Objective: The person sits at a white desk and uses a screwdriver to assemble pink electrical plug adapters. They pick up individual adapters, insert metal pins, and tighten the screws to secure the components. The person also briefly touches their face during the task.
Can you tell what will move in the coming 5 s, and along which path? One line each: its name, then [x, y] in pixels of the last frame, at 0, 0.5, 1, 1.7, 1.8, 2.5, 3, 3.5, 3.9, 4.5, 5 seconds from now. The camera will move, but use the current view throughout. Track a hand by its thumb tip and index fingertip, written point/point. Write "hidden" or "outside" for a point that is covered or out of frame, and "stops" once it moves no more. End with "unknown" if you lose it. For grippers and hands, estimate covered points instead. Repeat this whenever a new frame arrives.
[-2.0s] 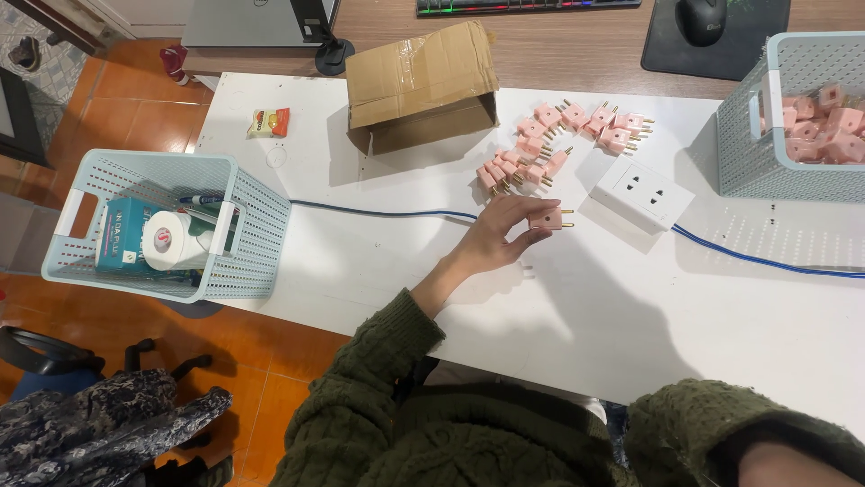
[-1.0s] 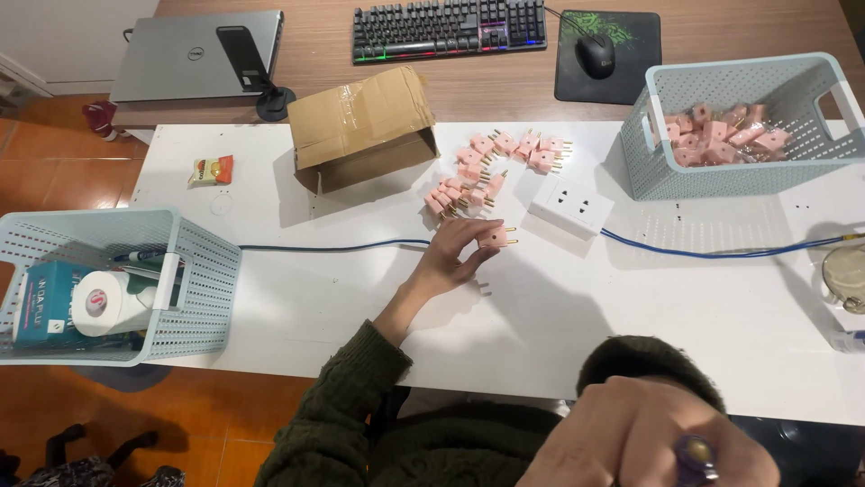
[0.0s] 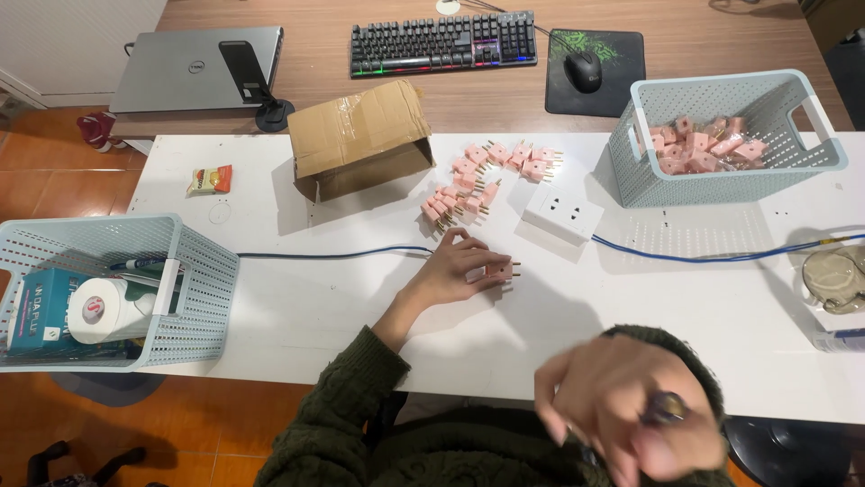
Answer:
pink two-pin plug: [497, 271] [502, 290] [503, 291] [503, 291] [503, 291] [502, 285] stops
clear-handled screwdriver: [658, 410] [453, 344] [391, 378] [535, 239] [542, 227] [554, 218] [552, 223] stops
left hand: [502, 279]/[506, 264] [504, 299]/[508, 278] [508, 286]/[514, 263] [476, 244]/[481, 228] [483, 242]/[488, 226] [509, 295]/[509, 275] [505, 293]/[504, 270] [487, 280]/[487, 250] [430, 259]/[423, 252] [509, 294]/[506, 264] [504, 291]/[504, 271]
right hand: [638, 443]/[633, 466] [435, 344]/[427, 320] [374, 381]/[387, 361] [520, 239]/[512, 225] [526, 226]/[520, 201] [552, 216]/[555, 203] [548, 222]/[556, 203] [550, 222]/[556, 197] [555, 219]/[561, 196] [553, 216]/[559, 194] [548, 217]/[556, 195]

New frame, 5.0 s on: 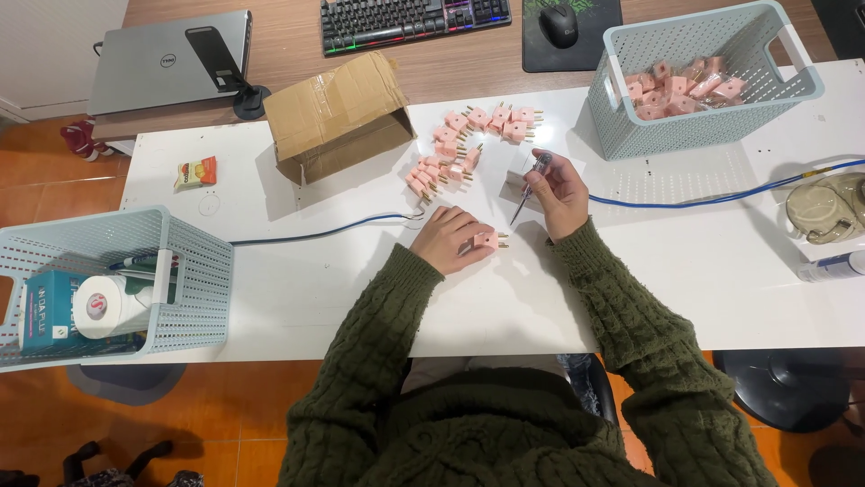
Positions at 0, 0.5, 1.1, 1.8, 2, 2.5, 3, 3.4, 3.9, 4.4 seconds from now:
clear-handled screwdriver: [532, 183] [531, 183] [527, 184] [495, 208] [490, 214] [482, 221] stops
right hand: [529, 172]/[535, 150] [528, 174]/[533, 152] [523, 181]/[533, 160] [493, 213]/[490, 190] [487, 218]/[483, 194] [475, 226]/[471, 210] stops

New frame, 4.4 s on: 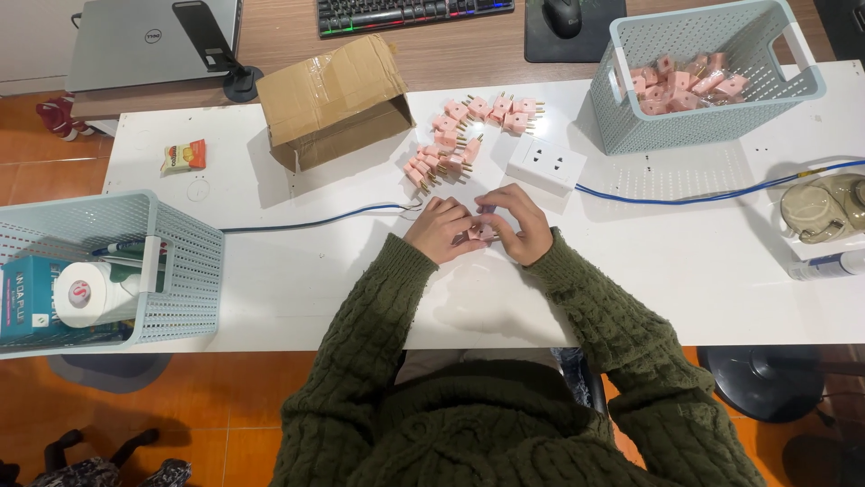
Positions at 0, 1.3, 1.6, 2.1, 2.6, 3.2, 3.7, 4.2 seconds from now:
clear-handled screwdriver: [485, 212] [489, 210] [488, 210] [487, 212] [486, 214] [489, 211] [531, 184] [535, 182]
left hand: [487, 244]/[477, 226] [486, 243]/[470, 232] [486, 243]/[472, 231] [486, 243]/[473, 229] [485, 242]/[474, 229] [484, 243]/[474, 228] [484, 232]/[485, 221] [477, 217]/[483, 208]
right hand: [483, 216]/[478, 198] [487, 210]/[476, 193] [488, 211]/[479, 197] [486, 212]/[476, 194] [482, 218]/[476, 200] [486, 215]/[476, 198] [534, 183]/[533, 168] [518, 181]/[521, 166]

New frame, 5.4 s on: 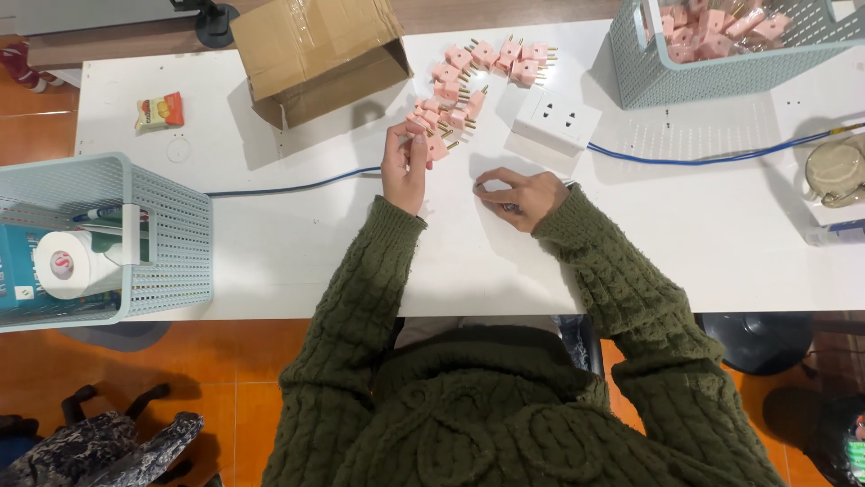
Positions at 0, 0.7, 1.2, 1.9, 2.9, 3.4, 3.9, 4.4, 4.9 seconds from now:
pink two-pin plug: [432, 149] [466, 175] [482, 198] [469, 224] stops
clear-handled screwdriver: [503, 204] [513, 182] [502, 197] [491, 220] [489, 218] [495, 213] [528, 170] [525, 169] [516, 186]
left hand: [418, 135]/[422, 129] [455, 158]/[457, 155] [472, 171]/[465, 160] unknown
right hand: [489, 204]/[477, 199] [486, 185]/[479, 163] [472, 212]/[474, 188] [463, 234]/[459, 209] [469, 232]/[483, 212] [466, 230]/[466, 207] [498, 175]/[505, 153] [497, 176]/[501, 152] [489, 181]/[489, 180]

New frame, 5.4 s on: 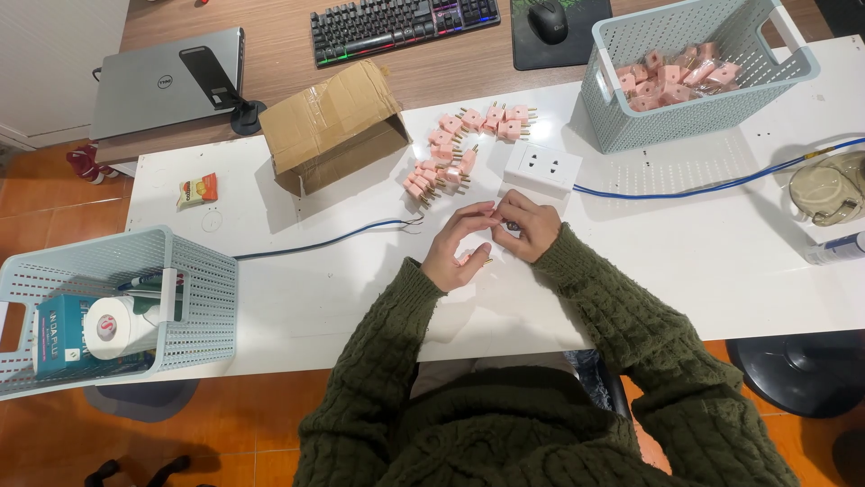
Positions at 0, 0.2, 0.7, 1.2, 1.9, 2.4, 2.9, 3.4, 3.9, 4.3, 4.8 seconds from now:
pink two-pin plug: [466, 257] [466, 257] [466, 257] [466, 257] [466, 257] [466, 257] [466, 257] [466, 257] [466, 257] [467, 243] [466, 237]
clear-handled screwdriver: [511, 226] [510, 225] [525, 214] hidden hidden hidden [515, 212] [513, 201] [531, 183] [501, 209] [489, 217]
left hand: [489, 246]/[496, 223] [491, 246]/[497, 223] [472, 225]/[480, 215] [482, 227]/[482, 219] [485, 225]/[473, 224] [484, 232]/[472, 232] [485, 232]/[472, 231] [485, 236]/[473, 235] [473, 256]/[467, 240] [477, 260]/[468, 248] [475, 249]/[469, 238]
right hand: [489, 224]/[498, 228] [488, 223]/[500, 226] [501, 201]/[501, 205] [485, 221]/[487, 221] [481, 223]/[491, 220] [477, 229]/[486, 220] [479, 227]/[485, 204] [497, 211]/[497, 180] [518, 188]/[523, 170] [502, 210]/[500, 185] [493, 219]/[483, 199]

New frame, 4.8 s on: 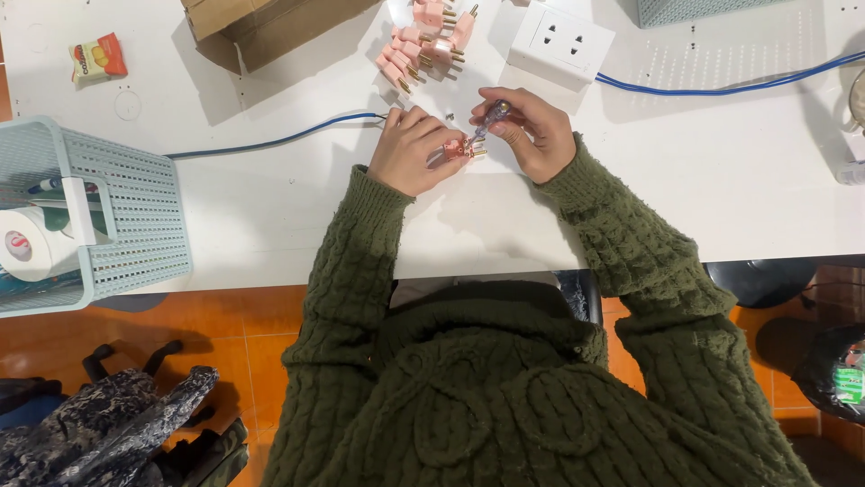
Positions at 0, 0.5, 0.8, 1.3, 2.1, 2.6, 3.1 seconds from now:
clear-handled screwdriver: [491, 119] [474, 131] [466, 137] [469, 138] [479, 131] stops
right hand: [495, 121]/[484, 93] [472, 140]/[465, 108] [461, 144]/[455, 119] [462, 144]/[459, 119] [469, 137]/[466, 103] stops

